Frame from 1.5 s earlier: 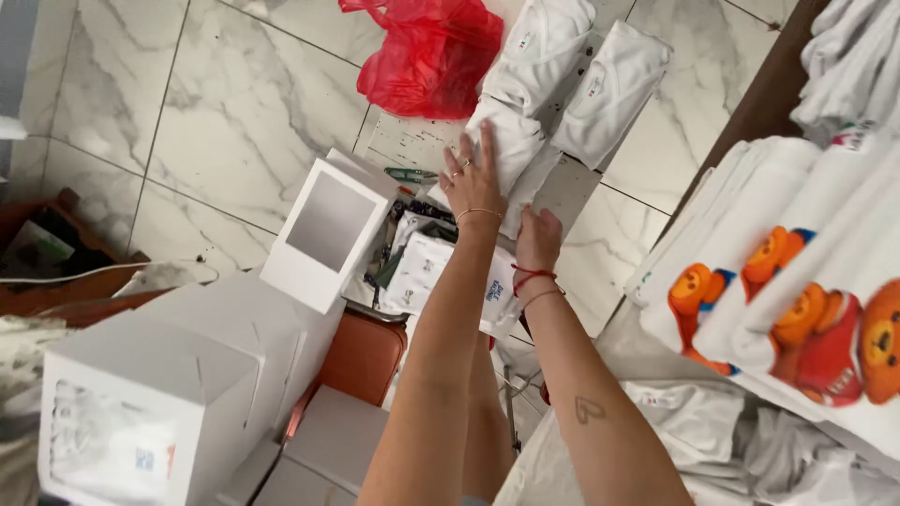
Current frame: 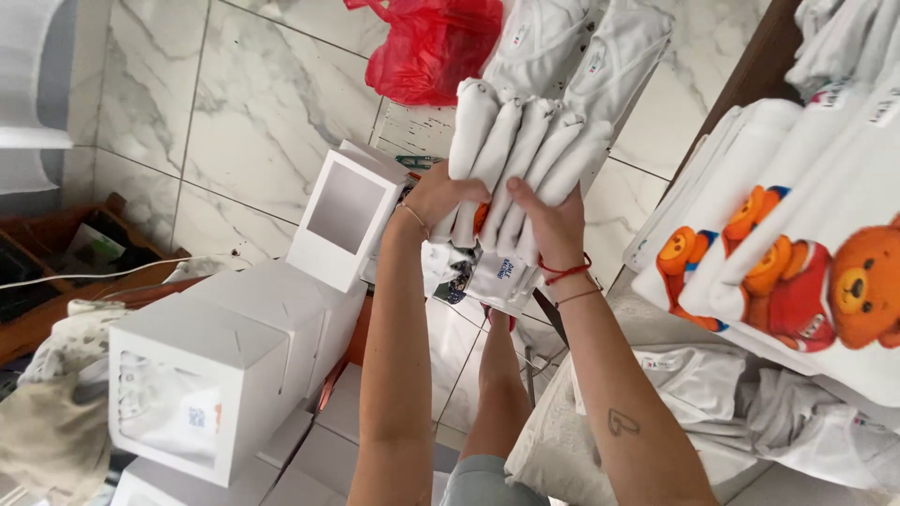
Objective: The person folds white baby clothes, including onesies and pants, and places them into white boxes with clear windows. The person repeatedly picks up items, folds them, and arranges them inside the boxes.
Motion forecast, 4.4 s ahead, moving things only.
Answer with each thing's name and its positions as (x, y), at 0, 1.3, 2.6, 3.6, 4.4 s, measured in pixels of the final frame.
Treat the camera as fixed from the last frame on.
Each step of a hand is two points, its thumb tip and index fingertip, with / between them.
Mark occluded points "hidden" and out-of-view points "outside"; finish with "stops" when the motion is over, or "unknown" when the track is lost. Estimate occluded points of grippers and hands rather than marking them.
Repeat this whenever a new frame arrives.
stack of folded white bear-print onesies: (520, 162) (544, 487) (706, 391) (671, 377) (672, 370)
left hand: (497, 198)/(488, 180) outside (645, 453)/(666, 402) (613, 451)/(646, 384) (668, 422)/(690, 370)
right hand: (497, 170)/(538, 156) (686, 441)/(676, 413) (807, 501)/(806, 475) (774, 480)/(777, 466) (775, 449)/(769, 437)

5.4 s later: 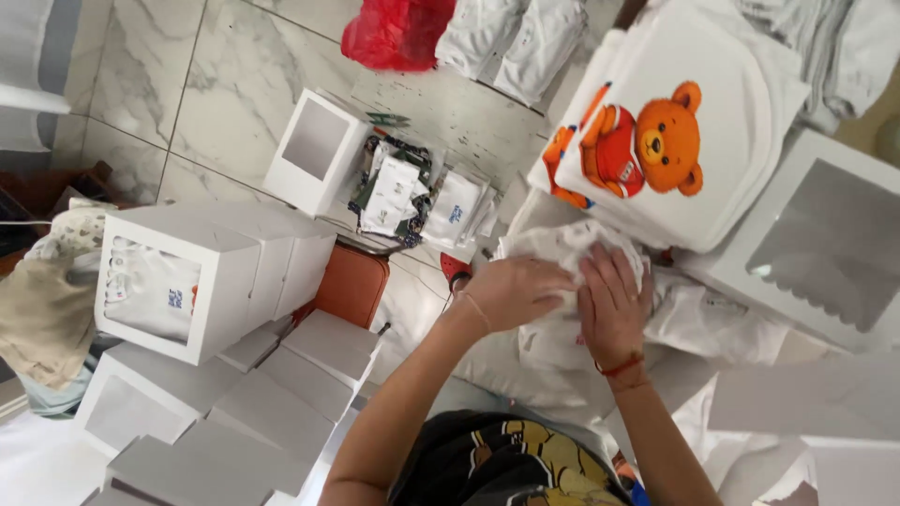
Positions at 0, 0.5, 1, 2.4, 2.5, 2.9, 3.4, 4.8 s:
stack of folded white bear-print onesies: (478, 34) outside (470, 20) (682, 479) (630, 449) (529, 307) (428, 228) (445, 92)
left hand: (558, 297)/(577, 286) (481, 61)/(484, 17) (457, 54)/(454, 34) outside/(625, 404) (626, 492)/(589, 401) (505, 419)/(468, 349) (468, 317)/(429, 249) (533, 65)/(549, 13)

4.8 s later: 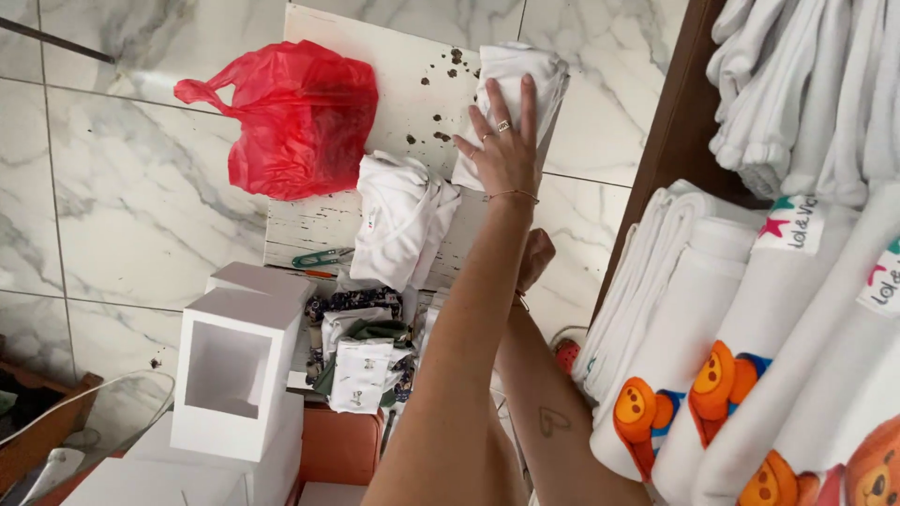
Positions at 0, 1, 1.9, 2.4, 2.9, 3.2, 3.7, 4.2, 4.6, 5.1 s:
stack of folded white bear-print onesies: (515, 112) outside outside outside (483, 248) (661, 477) hidden hidden hidden hidden
left hand: (512, 143)/(525, 82) outside outside outside/(377, 466) (499, 329)/(471, 264) outside outside outside outside outside
right hand: (551, 204)/(558, 203) outside outside outside outside outside outside outside outside outside

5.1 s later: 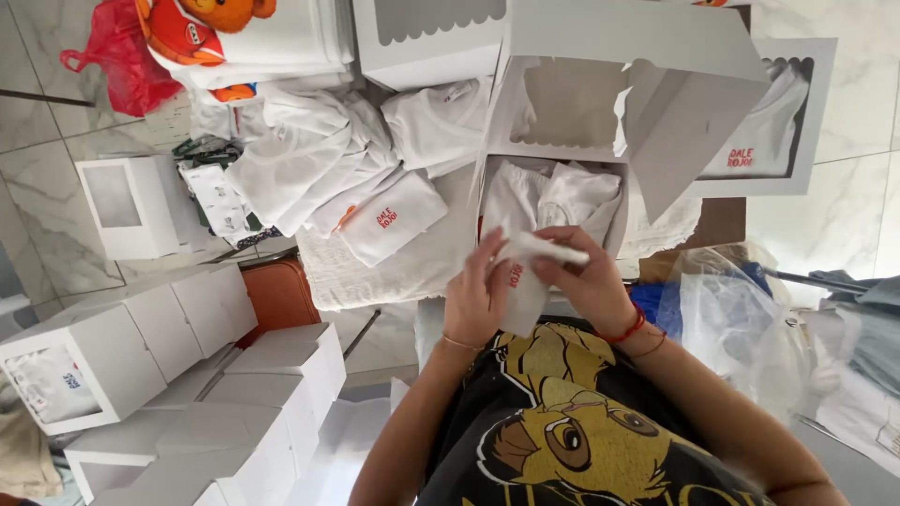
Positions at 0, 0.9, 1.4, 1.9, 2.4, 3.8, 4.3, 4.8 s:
small folded white garment with red lettering: (526, 278) (521, 199) (521, 199) (521, 199) (521, 199) hidden hidden hidden
folded white shirt with bear and red lettering: hidden outside outside (579, 95) (573, 265) (566, 233) (566, 233) (548, 247)
white window box: (577, 162) (577, 162) (577, 162) (577, 162) (577, 162) (568, 256) (561, 253) (547, 239)
left hand: (503, 263)/(496, 230) (559, 247)/(575, 228) (506, 226)/(522, 214) (577, 245)/(588, 228) (557, 251)/(523, 204) (503, 289)/(485, 229) (473, 278)/(498, 240) (504, 315)/(479, 246)
right hand: (533, 264)/(540, 232) outside outside unknown

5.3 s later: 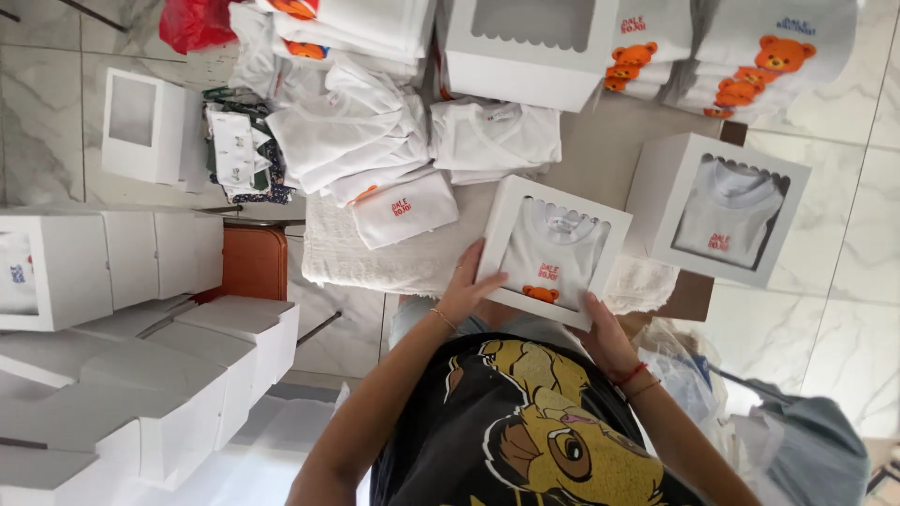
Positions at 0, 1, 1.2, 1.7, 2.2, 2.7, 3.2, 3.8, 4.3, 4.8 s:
folded white shirt with bear and red lettering: (553, 259) (175, 278) (227, 256) (236, 263) (231, 260) (231, 260) (231, 260) (231, 260) hidden hidden
white window box: (553, 253) (185, 274) (232, 256) (238, 262) (234, 258) (234, 258) (234, 258) (234, 258) hidden hidden
white window box: (723, 211) (723, 211) (723, 211) (723, 211) (723, 211) (723, 211) (701, 213) (262, 287) (201, 264) (213, 269)
left hand: (514, 278)/(491, 239) (220, 313)/(213, 315) (253, 282)/(235, 296) (263, 282)/(252, 306) (183, 242)/(139, 228) (605, 255)/(616, 234) (658, 245)/(620, 224) (281, 354)/(286, 329) (236, 297)/(229, 300) (233, 296)/(264, 304)
right hand: (583, 293)/(572, 282) (180, 253)/(198, 221) (254, 233)/(252, 213) (264, 252)/(266, 221) (194, 245)/(180, 228) (789, 270)/(807, 259) (738, 270)/(735, 277) (325, 297)/(325, 240) (230, 244)/(232, 222) (217, 238)/(219, 220)

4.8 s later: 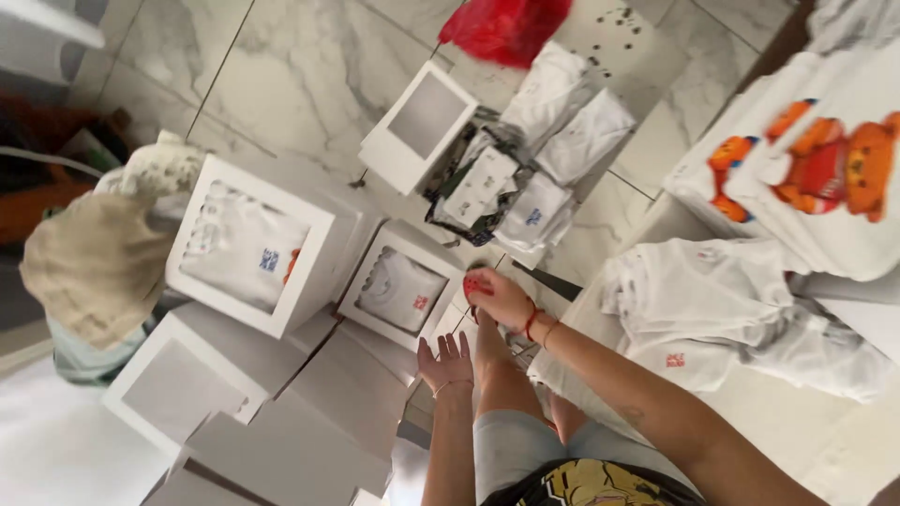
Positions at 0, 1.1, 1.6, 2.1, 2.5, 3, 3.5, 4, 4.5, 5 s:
left hand: (419, 339)/(427, 346) outside outside outside outside outside outside outside outside (821, 231)/(844, 203)
right hand: (470, 298)/(467, 273) outside outside outside outside outside outside outside outside outside

